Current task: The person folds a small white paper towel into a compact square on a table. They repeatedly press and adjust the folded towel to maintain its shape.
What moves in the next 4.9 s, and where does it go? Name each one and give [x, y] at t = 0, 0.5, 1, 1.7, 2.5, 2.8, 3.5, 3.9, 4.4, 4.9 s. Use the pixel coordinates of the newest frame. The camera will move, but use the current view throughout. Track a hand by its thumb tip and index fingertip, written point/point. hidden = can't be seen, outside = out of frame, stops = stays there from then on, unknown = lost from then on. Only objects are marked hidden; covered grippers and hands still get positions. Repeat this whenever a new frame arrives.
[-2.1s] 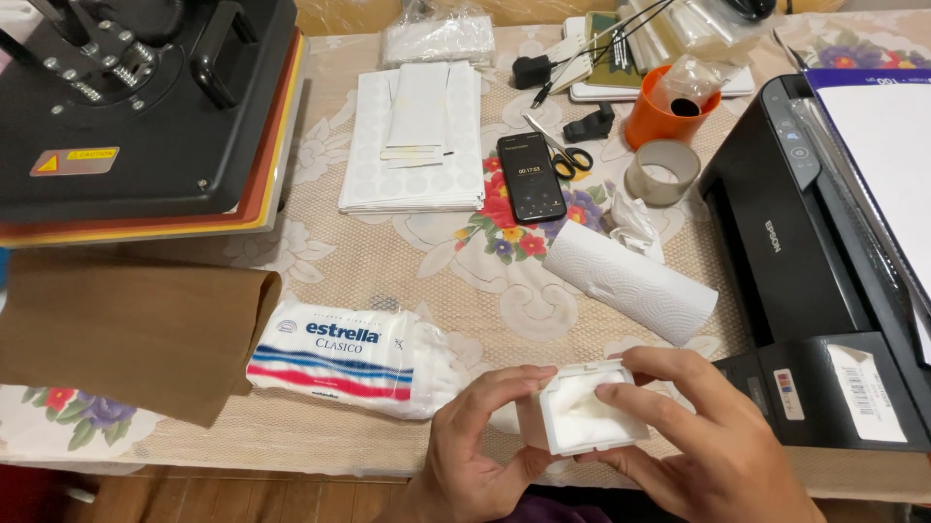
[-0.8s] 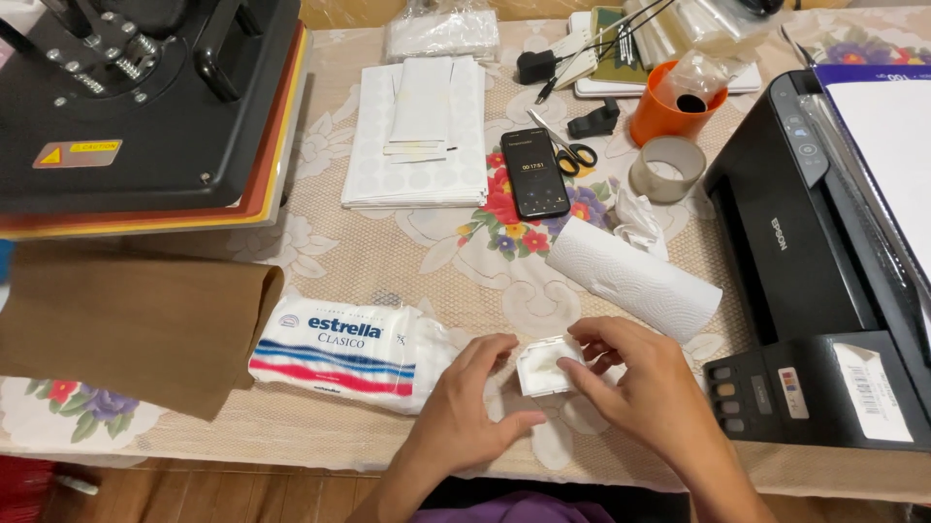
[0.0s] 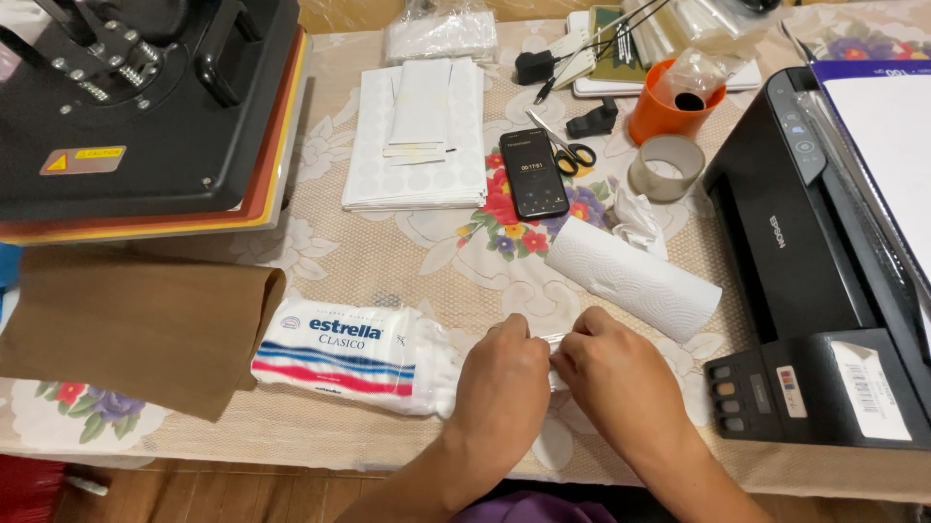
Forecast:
small white plastic box stuffed with cotton: [554, 363] [553, 364] [554, 367] [551, 365] [563, 368] [578, 367] [615, 413] [621, 416] [631, 428] [624, 421]
left hand: [518, 365]/[529, 376] [513, 362]/[525, 375] [526, 389]/[538, 363] [552, 416]/[546, 363] [562, 406]/[536, 347] [573, 412]/[552, 346] [580, 449]/[594, 364] [579, 454]/[599, 368] [608, 466]/[625, 376] [598, 451]/[610, 373]
right hand: [564, 354]/[589, 379] [558, 355]/[579, 366] [566, 409]/[558, 373] [561, 405]/[563, 376] [586, 417]/[610, 360] [649, 487]/[664, 517] [701, 451]/[748, 398] [697, 412]/[697, 409] [692, 439]/[694, 451] [684, 428]/[700, 420]

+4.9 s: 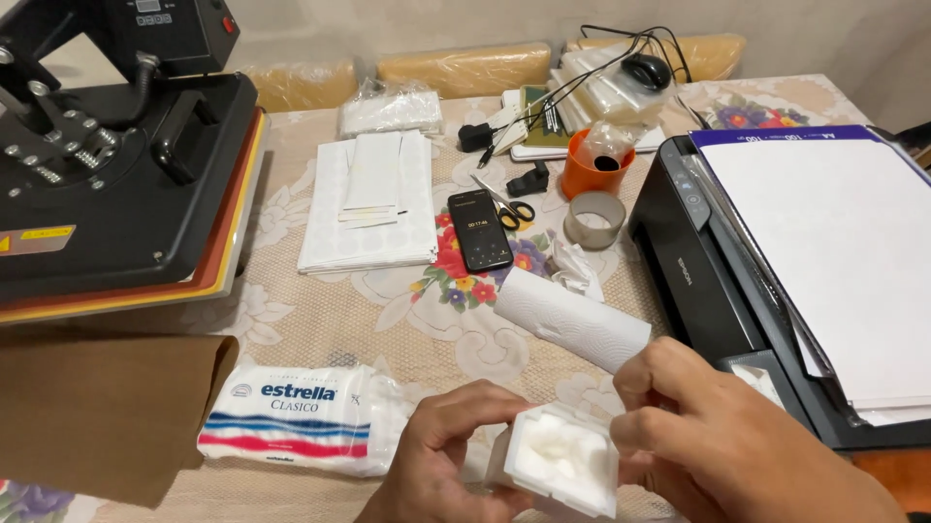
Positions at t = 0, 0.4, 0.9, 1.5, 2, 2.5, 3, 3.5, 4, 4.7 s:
small white plastic box stuffed with cotton: [557, 459] [546, 425] [546, 405] [533, 377] [562, 418] [562, 422] [557, 415] [562, 413] [575, 451] [576, 451]
left hand: [534, 491]/[540, 414] [532, 469]/[508, 388] [540, 452]/[509, 380] [527, 413]/[500, 358] [546, 458]/[538, 390] [551, 463]/[534, 392] [544, 452]/[524, 388] [556, 463]/[531, 394] [561, 506]/[547, 422] [565, 503]/[553, 419]
right hand: [612, 461]/[622, 451] [611, 455]/[622, 403] [569, 441]/[588, 354] [544, 421]/[586, 385] [539, 466]/[552, 448] [542, 468]/[579, 446] [551, 467]/[606, 420] [593, 459]/[645, 406] [586, 507]/[615, 457] [585, 509]/[622, 462]

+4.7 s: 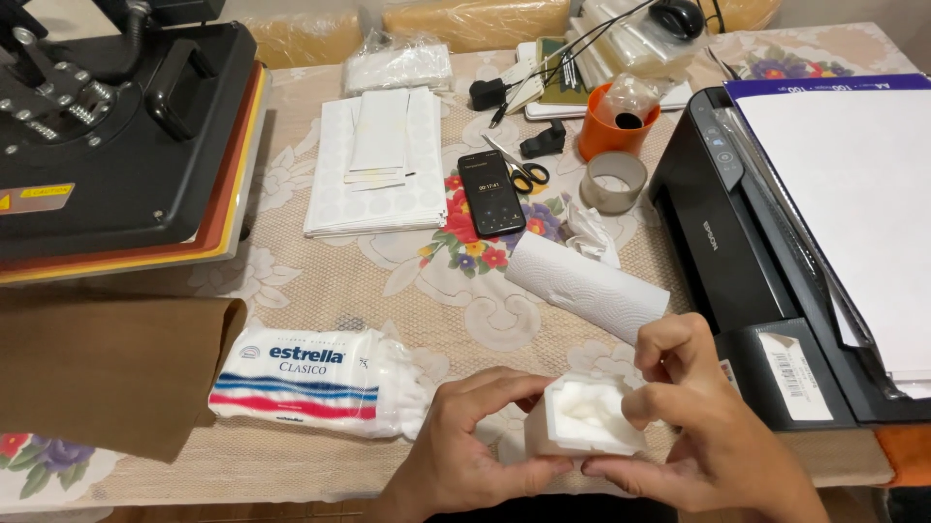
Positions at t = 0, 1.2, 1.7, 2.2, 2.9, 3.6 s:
left hand: [573, 468]/[562, 385] [560, 452]/[541, 375] [568, 476]/[555, 388] [566, 475]/[550, 385] [571, 476]/[556, 385] [581, 485]/[568, 400]
right hand: [593, 474]/[632, 429] [583, 459]/[663, 407] [592, 483]/[625, 450] [584, 469]/[648, 419] [591, 463]/[648, 428] [590, 467]/[638, 464]

